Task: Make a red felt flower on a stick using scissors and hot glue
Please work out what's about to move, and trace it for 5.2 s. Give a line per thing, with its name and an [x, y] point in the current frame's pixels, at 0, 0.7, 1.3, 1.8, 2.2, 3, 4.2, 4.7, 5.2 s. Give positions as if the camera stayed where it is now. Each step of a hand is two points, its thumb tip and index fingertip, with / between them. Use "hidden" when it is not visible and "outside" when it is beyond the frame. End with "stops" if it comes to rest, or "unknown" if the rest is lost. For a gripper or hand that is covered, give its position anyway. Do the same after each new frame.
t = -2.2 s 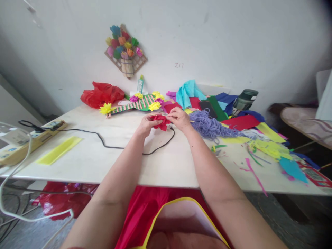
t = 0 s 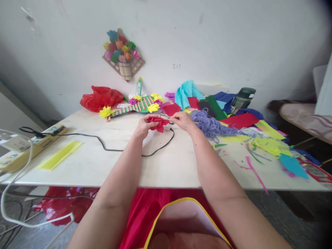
red felt flower: [158, 124] [154, 123] [152, 121] [150, 120] [151, 122] stops
thin wooden stick: [169, 118] [175, 118] [166, 118] [187, 130] stops
white hot glue gun: [151, 136] [151, 136] [151, 136] [154, 126] [174, 110] [174, 112] [168, 114] stops
left hand: [159, 124]/[157, 117] [155, 121]/[152, 116] [155, 120]/[152, 115] [152, 119]/[149, 114] [153, 121]/[151, 116] [158, 124]/[155, 118] [158, 124]/[155, 117] stops
right hand: [169, 119]/[170, 122] [176, 121]/[178, 123] [171, 122]/[171, 119] [161, 129]/[160, 121] [173, 120]/[175, 120] [171, 124]/[176, 128] [167, 125]/[173, 126] [167, 124]/[171, 124] [167, 123]/[167, 122]

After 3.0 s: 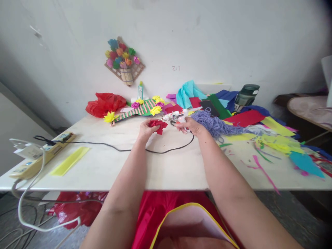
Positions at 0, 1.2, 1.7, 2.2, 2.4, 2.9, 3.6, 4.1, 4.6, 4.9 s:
red felt flower: [158, 127] [158, 127] [157, 126] [156, 125] [156, 125] [156, 125] [150, 122] [152, 122] [157, 125] [158, 125]
white hot glue gun: [175, 117] [171, 118] [169, 118] [169, 117] [169, 117] [171, 116] [173, 116] [160, 128] [153, 137] [153, 137]
left hand: [161, 126]/[158, 121] [161, 126]/[157, 119] [160, 125]/[156, 118] [159, 124]/[155, 118] [159, 124]/[155, 118] [159, 124]/[155, 118] [151, 120]/[147, 115] [152, 120]/[148, 115] [159, 124]/[155, 117] [160, 124]/[156, 118]
right hand: [174, 125]/[179, 129] [170, 127]/[176, 127] [170, 125]/[174, 126] [170, 125]/[170, 123] [170, 125]/[170, 123] [170, 124]/[174, 124] [172, 122]/[175, 120] [165, 131]/[165, 124] [168, 124]/[168, 124] [182, 126]/[181, 125]

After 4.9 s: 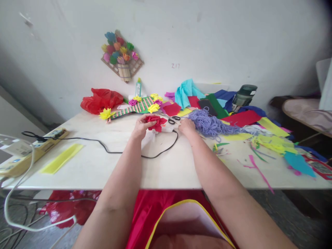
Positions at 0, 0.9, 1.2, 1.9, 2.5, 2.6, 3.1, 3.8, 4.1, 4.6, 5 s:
thin wooden stick: [189, 130] [188, 122] [183, 119] [180, 121] [180, 121] [180, 121] [180, 121] [180, 122] [180, 121] [183, 118] [184, 116]
right hand: [180, 125]/[179, 124] [177, 116]/[176, 119] [171, 117]/[171, 120] [167, 119]/[168, 121] stops

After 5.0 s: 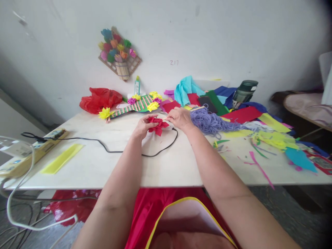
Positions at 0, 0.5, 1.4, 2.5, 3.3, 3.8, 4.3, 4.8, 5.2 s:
red felt flower: [158, 125] [158, 125] [158, 125] [155, 122] [160, 122] [166, 123] [168, 124] [163, 132] [163, 132]
thin wooden stick: [183, 113] [184, 113] [184, 114] [180, 117] [176, 121] [178, 120] [179, 118] [178, 121] [174, 119]
left hand: [158, 125]/[156, 116] [159, 124]/[157, 117] [159, 124]/[157, 117] [156, 121]/[152, 112] [160, 120]/[155, 112] [164, 122]/[164, 117] [154, 110]/[157, 118] [154, 116]/[153, 120] [156, 114]/[157, 117]
right hand: [166, 118]/[167, 120] [167, 117]/[168, 119] [170, 118]/[170, 119] [171, 113]/[171, 116] [164, 117]/[170, 118] [169, 118]/[171, 118] [170, 117]/[173, 118] [167, 120]/[169, 121] [164, 117]/[168, 119]

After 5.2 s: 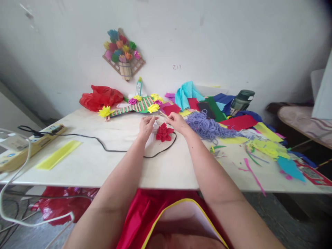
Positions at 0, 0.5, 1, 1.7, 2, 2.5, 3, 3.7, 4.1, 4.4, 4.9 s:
left hand: [156, 116]/[158, 119] [159, 116]/[158, 122] [160, 115]/[159, 122] [158, 114]/[158, 121] [157, 113]/[157, 121] [157, 111]/[155, 121] [155, 110]/[154, 119] [154, 112]/[152, 118] [141, 111]/[142, 120] [135, 119]/[135, 118] [159, 117]/[157, 123]
right hand: [165, 120]/[168, 121] [162, 124]/[164, 126] [161, 122]/[162, 125] [160, 121]/[161, 126] [161, 121]/[162, 126] [161, 120]/[162, 122] [160, 119]/[161, 122] [164, 116]/[164, 118] [165, 117]/[166, 118] [166, 117]/[167, 120] [163, 120]/[164, 121]

